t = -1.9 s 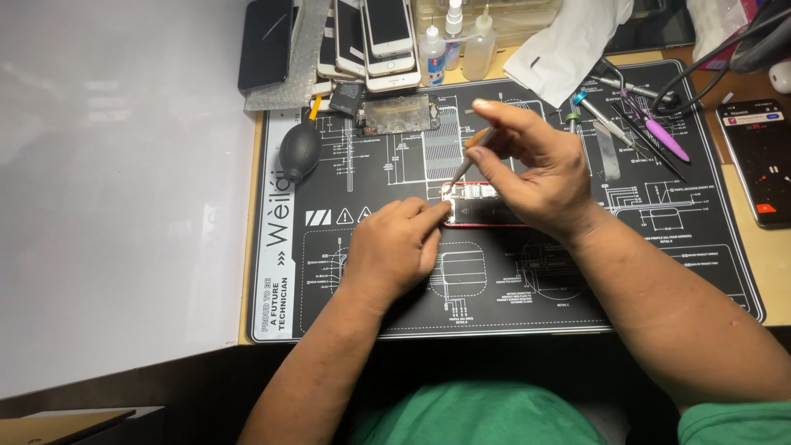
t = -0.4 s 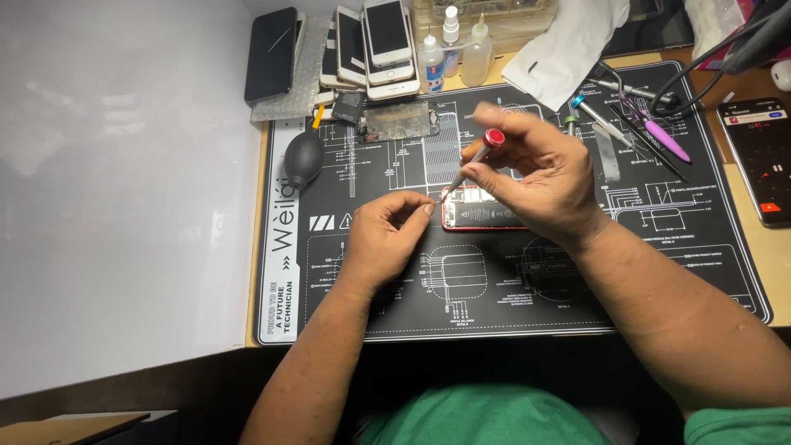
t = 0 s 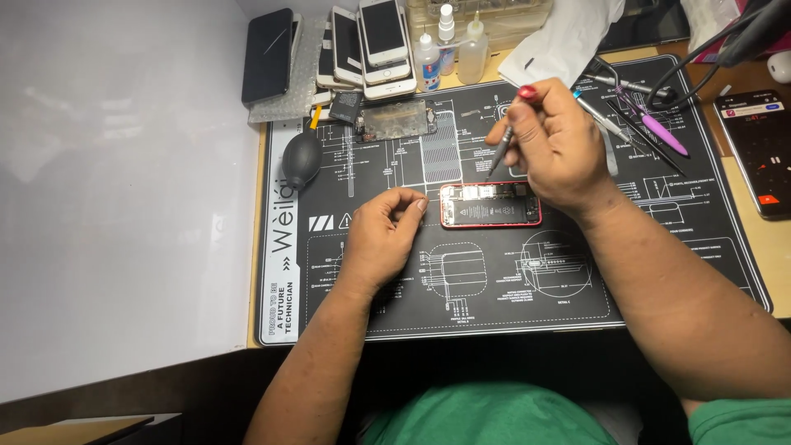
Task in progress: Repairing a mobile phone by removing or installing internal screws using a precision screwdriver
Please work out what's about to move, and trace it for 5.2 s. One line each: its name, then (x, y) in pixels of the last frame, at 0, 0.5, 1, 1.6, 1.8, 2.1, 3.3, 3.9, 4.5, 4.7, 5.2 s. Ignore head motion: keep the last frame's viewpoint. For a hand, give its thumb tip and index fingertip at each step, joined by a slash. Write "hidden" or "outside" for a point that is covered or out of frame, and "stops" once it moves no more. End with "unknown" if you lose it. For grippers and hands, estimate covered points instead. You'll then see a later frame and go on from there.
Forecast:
red-capped precision screwdriver: (509, 132) (501, 162) (493, 164) (494, 155) (488, 181) (468, 196) (450, 207) (452, 201) (480, 167) (502, 142) (483, 153)
left hand: (419, 206)/(427, 204) (415, 202)/(424, 202) (421, 200)/(427, 201) (434, 197)/(440, 197) (439, 196)/(447, 196) (439, 200)/(448, 202) (423, 224)/(423, 216) (429, 225)/(427, 216) (427, 226)/(433, 213) (436, 231)/(445, 213) (441, 228)/(449, 212)
right hand: (515, 103)/(507, 112) (493, 127)/(498, 141) (488, 136)/(490, 143) (493, 155)/(485, 139) (480, 185)/(468, 172) (462, 202)/(454, 189) (457, 213)/(458, 202) (455, 206)/(456, 203) (471, 173)/(474, 179) (485, 134)/(491, 163) (471, 181)/(464, 159)

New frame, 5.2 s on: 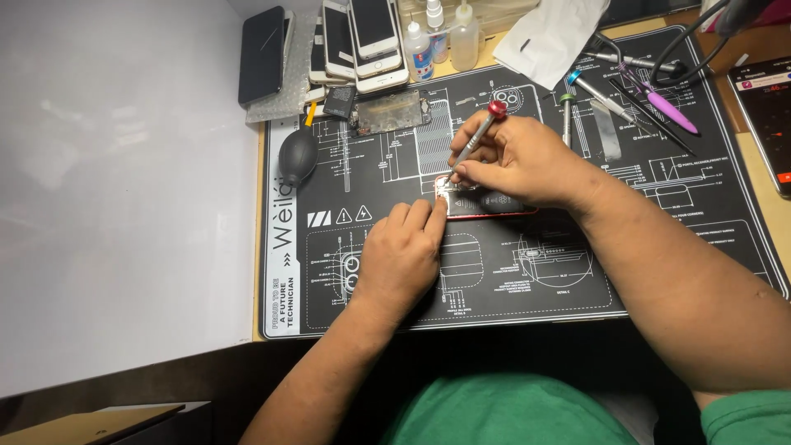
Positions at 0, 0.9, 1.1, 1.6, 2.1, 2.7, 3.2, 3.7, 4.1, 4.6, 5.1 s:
red-capped precision screwdriver: (472, 143) (466, 157) (466, 159) (462, 167) (442, 175) (431, 170) (427, 173) (425, 168) (427, 165) (427, 161) (429, 158)
left hand: (433, 221)/(441, 204) (427, 224)/(440, 207) (425, 221)/(439, 207) (426, 221)/(439, 208) (425, 229)/(437, 213) (419, 207)/(430, 196) (423, 198)/(429, 194) (432, 207)/(431, 197) stops
right hand: (460, 172)/(454, 151) (449, 177)/(454, 168) (448, 179)/(454, 170) (449, 186)/(452, 173) (436, 189)/(445, 179) (431, 187)/(432, 180) (438, 189)/(405, 133) (435, 187)/(407, 129) (431, 186)/(409, 131) (437, 177)/(414, 125) (438, 177)/(419, 125)

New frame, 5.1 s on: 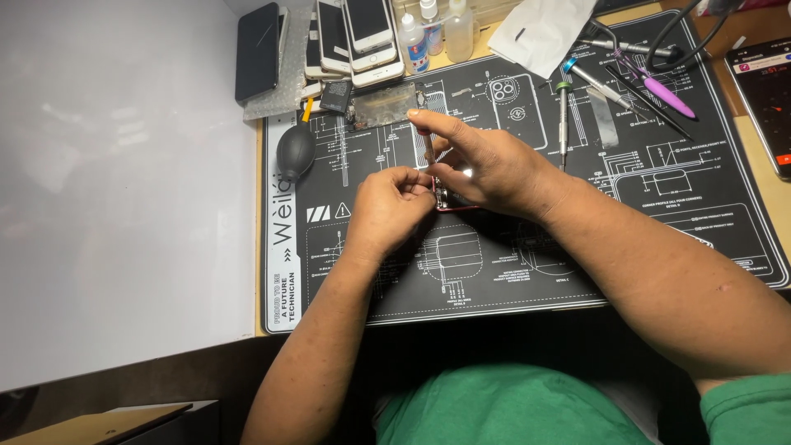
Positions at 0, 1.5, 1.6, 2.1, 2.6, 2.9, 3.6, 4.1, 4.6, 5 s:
right hand: (439, 167)/(417, 115) (429, 159)/(402, 130) (427, 160)/(401, 128) (430, 172)/(400, 135) (437, 172)/(406, 125) (433, 176)/(409, 130) (438, 165)/(413, 122) (427, 164)/(400, 129) (428, 166)/(406, 135) (428, 168)/(409, 131)

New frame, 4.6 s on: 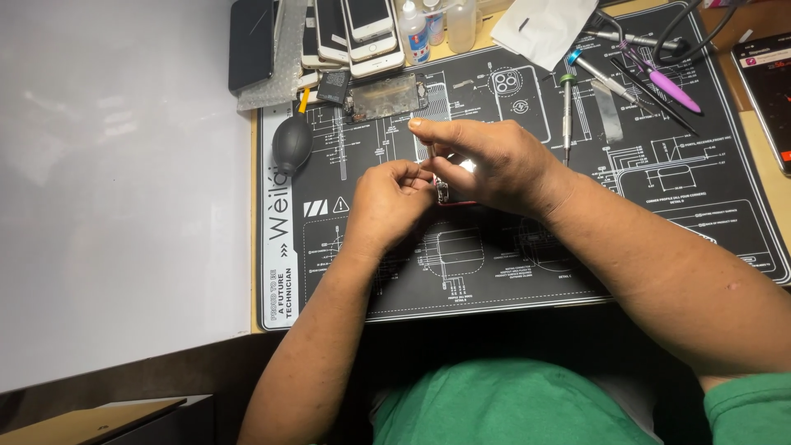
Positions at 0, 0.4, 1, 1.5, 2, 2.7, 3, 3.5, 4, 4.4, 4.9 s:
red-capped precision screwdriver: (431, 152) (433, 151) (432, 151) (429, 155) (426, 155) (431, 151) (423, 156) (427, 148) (444, 127) (437, 133) (441, 127)
right hand: (430, 157)/(408, 125) (430, 160)/(411, 121) (429, 159)/(404, 122) (424, 163)/(399, 128) (431, 157)/(397, 127) (433, 159)/(411, 122) (431, 157)/(403, 128) (438, 169)/(410, 116) (441, 156)/(441, 80) (441, 162)/(433, 90) (441, 157)/(439, 78)

